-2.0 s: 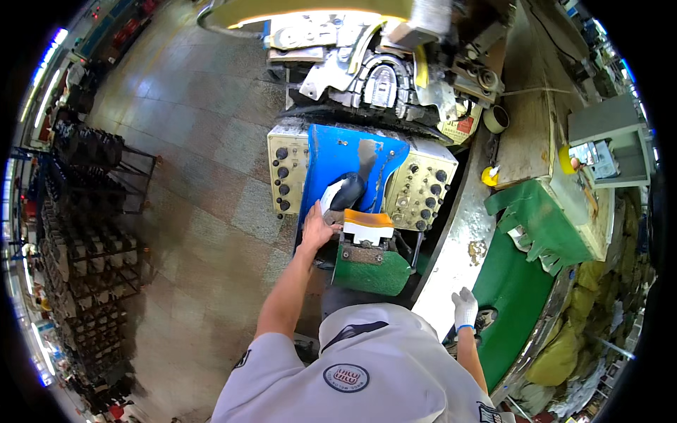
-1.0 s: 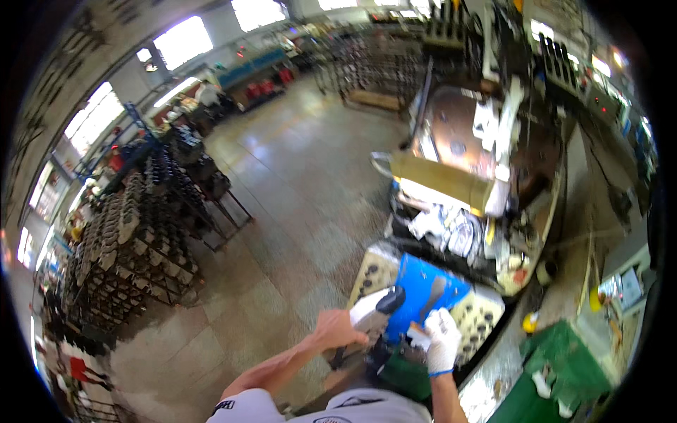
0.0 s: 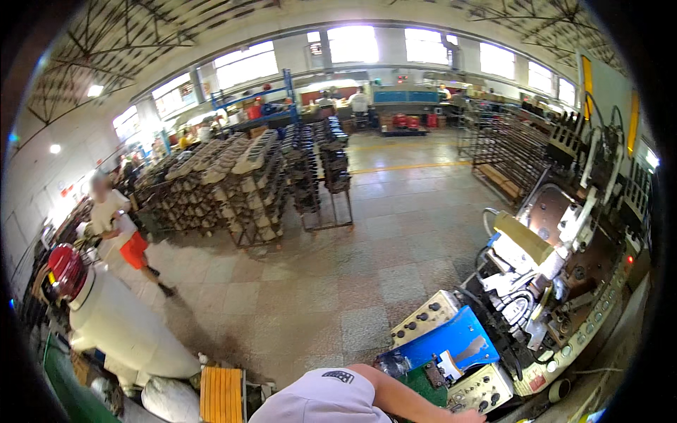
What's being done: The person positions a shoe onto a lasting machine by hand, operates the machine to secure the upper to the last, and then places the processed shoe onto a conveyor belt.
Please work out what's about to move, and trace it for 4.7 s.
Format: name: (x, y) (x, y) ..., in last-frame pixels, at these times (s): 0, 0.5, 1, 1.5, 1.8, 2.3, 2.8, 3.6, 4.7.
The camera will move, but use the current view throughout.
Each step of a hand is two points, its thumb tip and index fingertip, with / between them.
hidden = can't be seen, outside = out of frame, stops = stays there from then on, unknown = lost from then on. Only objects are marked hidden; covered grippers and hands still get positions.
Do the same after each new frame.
beige and black sneaker on a size 40 last: hidden (139, 227) (139, 227) (139, 227) (139, 227) (359, 327) (446, 310) (471, 386) (487, 359)
left hand: outside (456, 381)/(461, 365) (460, 383)/(462, 371) (448, 384)/(452, 377) (324, 366)/(325, 365) (324, 314)/(327, 281) (405, 336)/(409, 311) (484, 347)/(484, 345) (505, 310)/(507, 316)
right hand: outside/(519, 421) (482, 403)/(486, 399) (486, 415)/(492, 411) (467, 360)/(478, 353) (364, 357)/(371, 347) (351, 341)/(354, 336) (458, 319)/(447, 308) (499, 386)/(504, 377) (500, 369)/(497, 362)

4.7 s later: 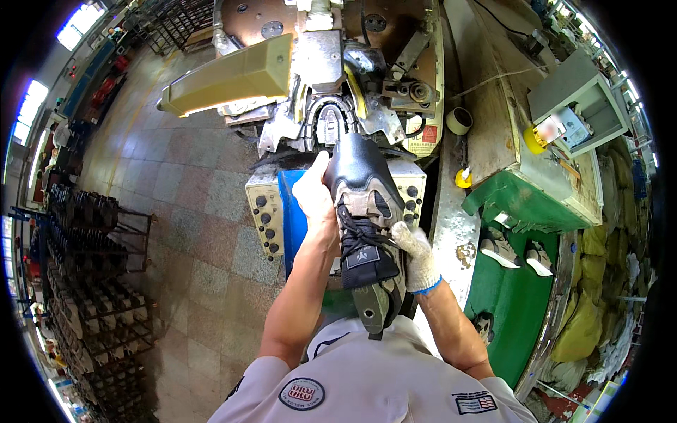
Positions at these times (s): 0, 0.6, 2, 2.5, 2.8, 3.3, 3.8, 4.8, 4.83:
beige and black sneaker on a size 40 last: (366, 222) (364, 227) (428, 215) (440, 206) (452, 206) (442, 193) (457, 218) (483, 221) (483, 221)
left hand: (319, 155)/(330, 156) (318, 151)/(325, 153) (412, 238)/(423, 216) (423, 224)/(435, 209) (457, 230)/(458, 201) (467, 238)/(453, 210) (497, 235)/(483, 208) (494, 211)/(490, 202) (493, 211)/(489, 201)
right hand: (394, 226)/(380, 210) (368, 275)/(368, 226) (456, 257)/(478, 226) (449, 258)/(488, 221) (464, 258)/(505, 227) (462, 275)/(511, 244) (513, 279)/(495, 238) (515, 257)/(500, 232) (514, 257)/(499, 233)

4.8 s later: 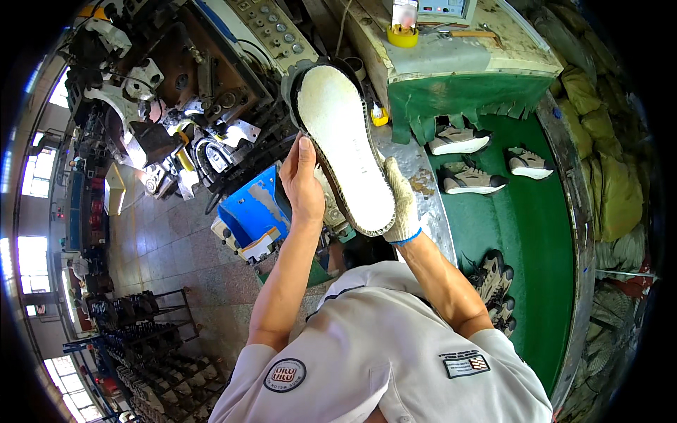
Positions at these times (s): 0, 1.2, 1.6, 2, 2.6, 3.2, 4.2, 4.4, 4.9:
beige and black sneaker on a size 40 last: (341, 148) (248, 201) (252, 188) (244, 191) (235, 189) (238, 188) (248, 192) (244, 189) (244, 182)
left hand: (299, 140)/(314, 132) (238, 201)/(250, 202) (213, 188)/(222, 182) (214, 187)/(216, 183) (214, 189)/(220, 184) (223, 193)/(236, 182) (228, 190)/(247, 186) stops
right hand: (391, 159)/(362, 147) (258, 196)/(263, 182) (269, 178)/(268, 173) (253, 178)/(255, 163) (243, 174)/(245, 163) (248, 171)/(248, 170) (248, 176)/(249, 177) (247, 174)/(245, 179) (251, 170)/(252, 165)

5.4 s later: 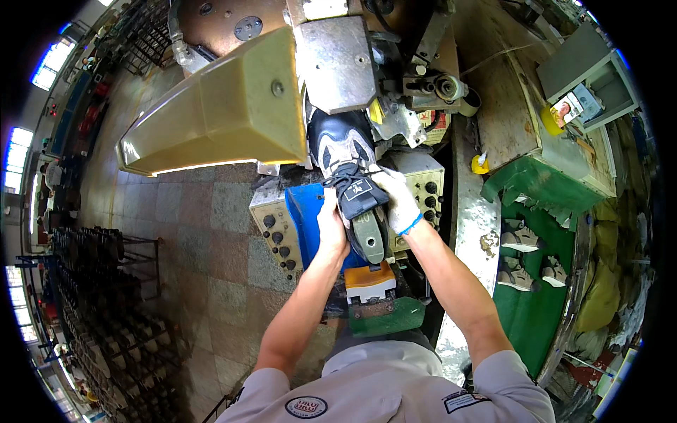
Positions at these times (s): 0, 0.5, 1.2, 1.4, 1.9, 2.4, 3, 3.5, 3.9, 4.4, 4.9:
beige and black sneaker on a size 40 last: (351, 185) (358, 207) (353, 212) (354, 208) (348, 196) (347, 199) (410, 255) (513, 337) (531, 362) (543, 373) (533, 377)
left hand: (326, 187)/(349, 181) (324, 186)/(350, 186) (323, 210)/(317, 198) (369, 220)/(326, 191) (359, 221)/(332, 198) (359, 221)/(330, 197) (385, 271)/(388, 243) (488, 281)/(486, 280) (539, 334)/(532, 330) (543, 356)/(537, 346) (547, 373)/(546, 356)
right hand: (375, 174)/(362, 170) (374, 178)/(365, 175) (382, 188)/(373, 182) (404, 222)/(402, 206) (409, 269)/(412, 242) (411, 266)/(414, 242) (478, 240)/(441, 221) (537, 318)/(522, 284) (540, 350)/(542, 321) (554, 361)/(552, 350) (546, 371)/(549, 360)

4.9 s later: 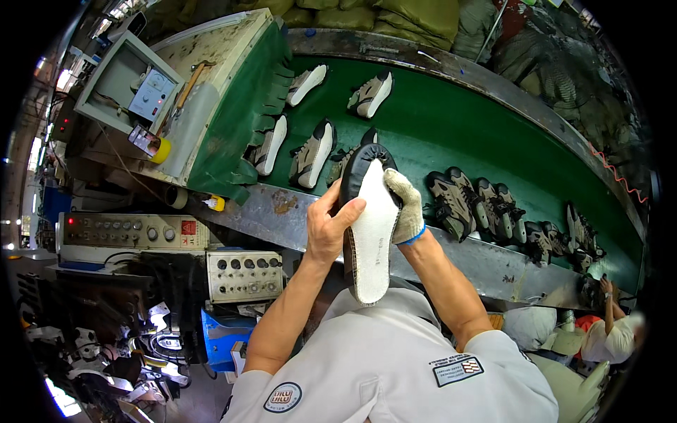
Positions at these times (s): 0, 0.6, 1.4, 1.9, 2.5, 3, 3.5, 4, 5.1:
beige and black sneaker on a size 40 last: (369, 222) (387, 220) (517, 270) (535, 286) (535, 306) (535, 306) (535, 306) hidden hidden
metal lasting pliers: hidden hidden (565, 299) hidden hidden (537, 299) (526, 274) (532, 277) hidden
beige and black sneaker on a size 45 last: (349, 154) (349, 154) (349, 154) (349, 154) (349, 154) (349, 154) (349, 154) (349, 154) (380, 177)
left hand: (358, 203)/(357, 182) (388, 285)/(368, 251) (481, 281)/(480, 258) (463, 262)/(458, 249) (421, 281)/(410, 272) (430, 278)/(423, 269) (429, 275)/(421, 267) (379, 284)/(371, 275) (258, 338)/(252, 341)
right hand: (391, 173)/(370, 173) (427, 226)/(405, 208) (529, 275)/(521, 261) (532, 294)/(520, 291) (519, 307)/(515, 311) (523, 298)/(525, 304) (515, 294)/(524, 287) (488, 277)/(501, 273) (376, 168)/(386, 168)

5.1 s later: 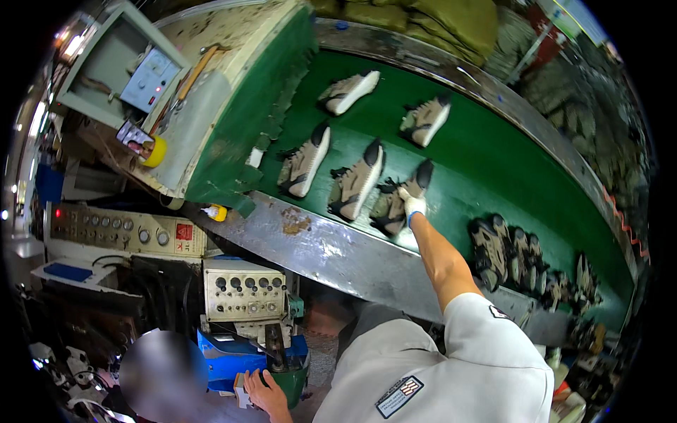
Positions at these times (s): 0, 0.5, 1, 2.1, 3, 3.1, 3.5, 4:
beige and black sneaker on a size 45 last: (400, 201) (333, 266) (201, 384) (179, 394) (186, 389) (185, 389) (188, 399) (191, 393)
left hand: (265, 374)/(258, 374) (257, 327)/(253, 316) (204, 369)/(205, 366) (195, 391)/(196, 379) (198, 384)/(201, 371) (198, 384)/(202, 373) (198, 400)/(198, 392) (204, 399)/(200, 401)
right hand: (397, 191)/(406, 192) (358, 247)/(338, 251) (211, 354)/(213, 346) (182, 366)/(183, 362) (188, 362)/(193, 363) (189, 361)/(193, 363) (197, 349)/(198, 340) (378, 223)/(389, 222)

